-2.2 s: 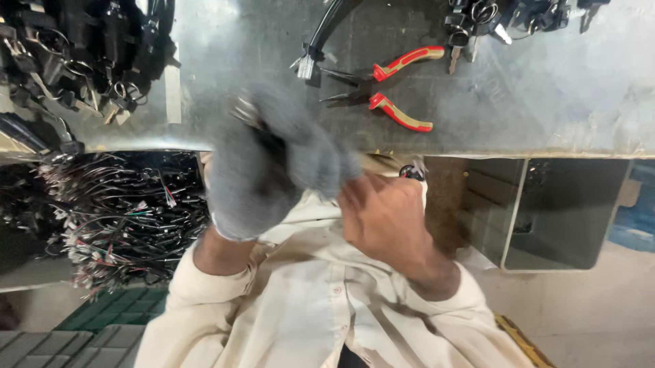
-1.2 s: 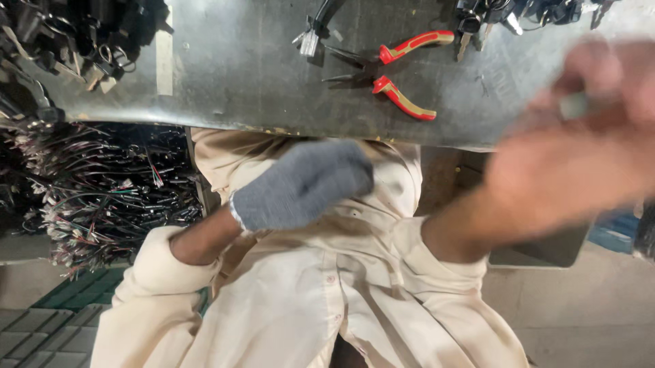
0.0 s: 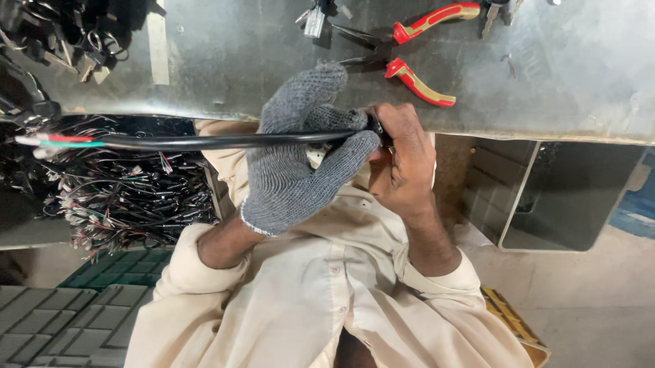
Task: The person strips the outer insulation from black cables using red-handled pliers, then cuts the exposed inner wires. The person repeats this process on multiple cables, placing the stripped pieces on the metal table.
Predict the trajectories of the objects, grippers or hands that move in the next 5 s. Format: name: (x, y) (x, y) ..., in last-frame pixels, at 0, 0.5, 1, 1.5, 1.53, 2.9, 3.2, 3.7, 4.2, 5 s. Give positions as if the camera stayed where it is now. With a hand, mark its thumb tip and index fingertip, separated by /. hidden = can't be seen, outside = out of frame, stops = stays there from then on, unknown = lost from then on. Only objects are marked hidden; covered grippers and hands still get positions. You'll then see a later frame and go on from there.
red-handled pliers: (397, 51) (397, 51) (397, 51) (397, 51) (397, 51) (356, 141) (361, 136) (362, 147) (366, 149) (359, 152)
black cable with key switch: (241, 141) (235, 81) (218, 92) (269, 74) (272, 50) (410, 91) (393, 84) (362, 74) (383, 81) (420, 107)
left hand: (368, 146)/(332, 76) (363, 163)/(348, 116) (348, 168)/(357, 125) (337, 166)/(345, 148) (338, 156)/(345, 138) (307, 174)/(306, 136) (313, 192)/(319, 138) (342, 177)/(311, 109) (302, 166)/(302, 123) (337, 189)/(329, 111)
right hand: (372, 141)/(378, 111) (364, 140)/(352, 124) (343, 146)/(326, 135) (342, 163)/(336, 134) (347, 151)/(341, 130) (329, 135)/(349, 122) (330, 127)/(359, 120) (343, 152)/(354, 124) (348, 153)/(364, 130) (337, 152)/(356, 131)

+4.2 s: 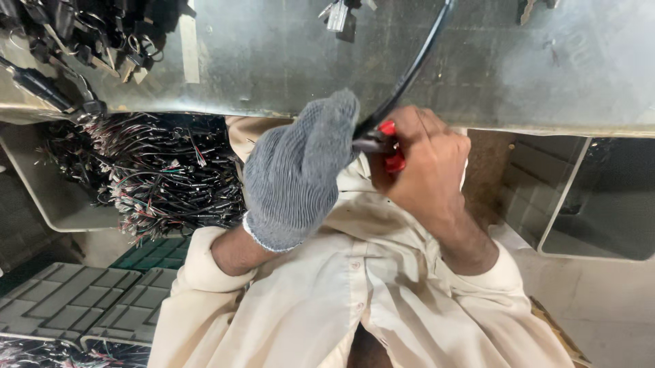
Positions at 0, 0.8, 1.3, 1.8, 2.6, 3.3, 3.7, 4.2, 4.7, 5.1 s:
red-handled pliers: (390, 145) (384, 148) (421, 37) stops
black cable with key switch: (411, 74) (450, 100) hidden hidden hidden hidden hidden hidden hidden hidden
black cable with key switch: hidden hidden hidden hidden (330, 174) (470, 246) (495, 224) (333, 90) (249, 92) (330, 56)
left hand: (327, 162)/(326, 119) (360, 186)/(352, 107) unknown

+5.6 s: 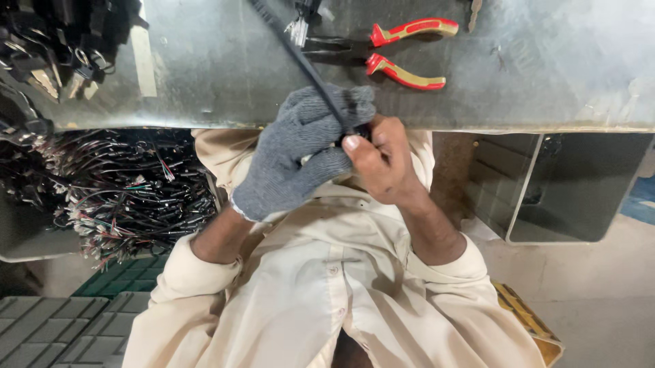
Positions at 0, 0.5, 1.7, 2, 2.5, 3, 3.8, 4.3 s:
red-handled pliers: (378, 51) (378, 51) (379, 132) (373, 140) (369, 145) (360, 140) (388, 46) (388, 46)
black cable with key switch: (302, 63) (327, 71) (415, 93) (384, 74) (376, 70) (428, 143) hidden hidden
left hand: (356, 162)/(361, 115) (352, 152)/(357, 129) (346, 201)/(341, 124) (352, 179)/(320, 96) (311, 151)/(313, 110) (341, 220)/(356, 134) unknown
right hand: (350, 146)/(354, 138) (362, 146)/(362, 113) (343, 120)/(380, 112) (364, 140)/(371, 117) (356, 142)/(373, 124) (337, 131)/(356, 119) unknown

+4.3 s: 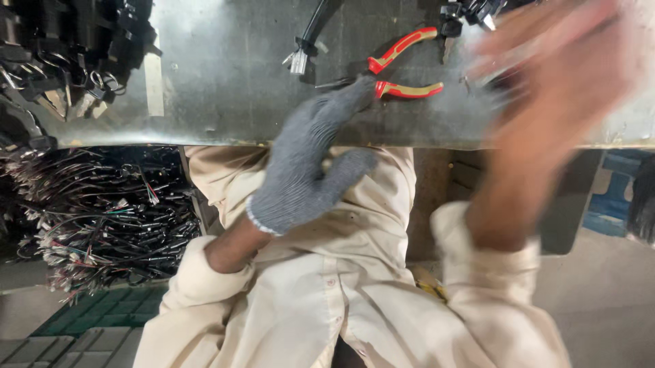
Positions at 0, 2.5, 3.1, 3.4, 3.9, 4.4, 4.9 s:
black cable with key switch: hidden hidden (485, 145) (313, 189) (409, 158) (447, 193) (268, 160)
left hand: (366, 157)/(357, 88) (342, 132)/(329, 83) (346, 152)/(343, 115) (301, 147)/(299, 118) (385, 202)/(383, 173) (370, 224)/(374, 218) (346, 160)/(337, 135)
right hand: (515, 93)/(461, 92) outside (402, 211)/(366, 210) (331, 226)/(321, 211) (422, 182)/(427, 159) (654, 139)/(577, 114) (380, 164)/(362, 135)

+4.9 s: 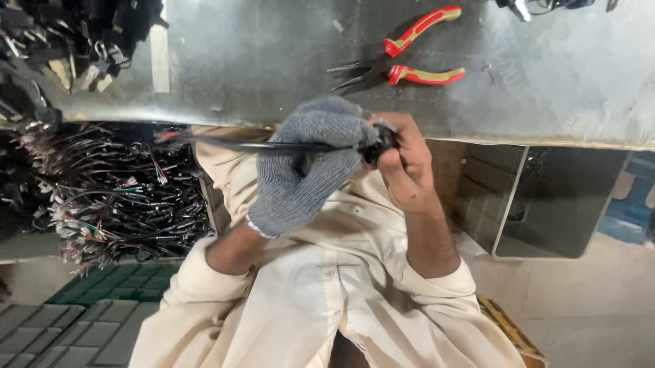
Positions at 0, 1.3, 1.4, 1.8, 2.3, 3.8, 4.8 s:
red-handled pliers: (395, 61) (395, 61) (395, 61) (395, 61) (394, 62) (383, 155) (366, 112)
black cable with key switch: (276, 147) (271, 70) (268, 102) (333, 66) (355, 62) (399, 81) (369, 58)
left hand: (359, 151)/(351, 124) (364, 173)/(377, 125) (353, 208)/(368, 185) (359, 151)/(366, 118) (328, 130)/(335, 97) (323, 165)/(331, 124) (335, 126)/(316, 82)
right hand: (394, 158)/(377, 125) (357, 165)/(345, 155) (356, 194)/(339, 158) (371, 145)/(373, 121) (377, 93)/(414, 44) (364, 151)/(384, 139) (364, 114)/(378, 101)

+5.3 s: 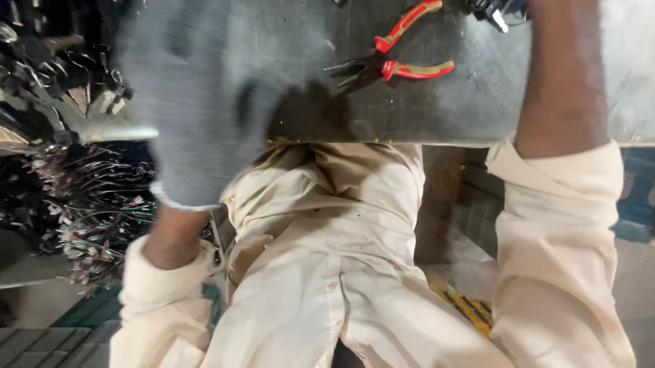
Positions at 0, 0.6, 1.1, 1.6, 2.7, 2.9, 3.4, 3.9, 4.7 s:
black cable with key switch: hidden (571, 3) (445, 122) (318, 183) (388, 92) (267, 97) (212, 138) (292, 96) (263, 180)
left hand: (272, 88)/(217, 16) (461, 82)/(433, 4) (390, 201)/(394, 161) (313, 124)/(330, 126) (333, 151)/(355, 136) (348, 141)/(336, 112) (358, 179)/(336, 105) (351, 164)/(342, 110) (343, 214)/(353, 184)

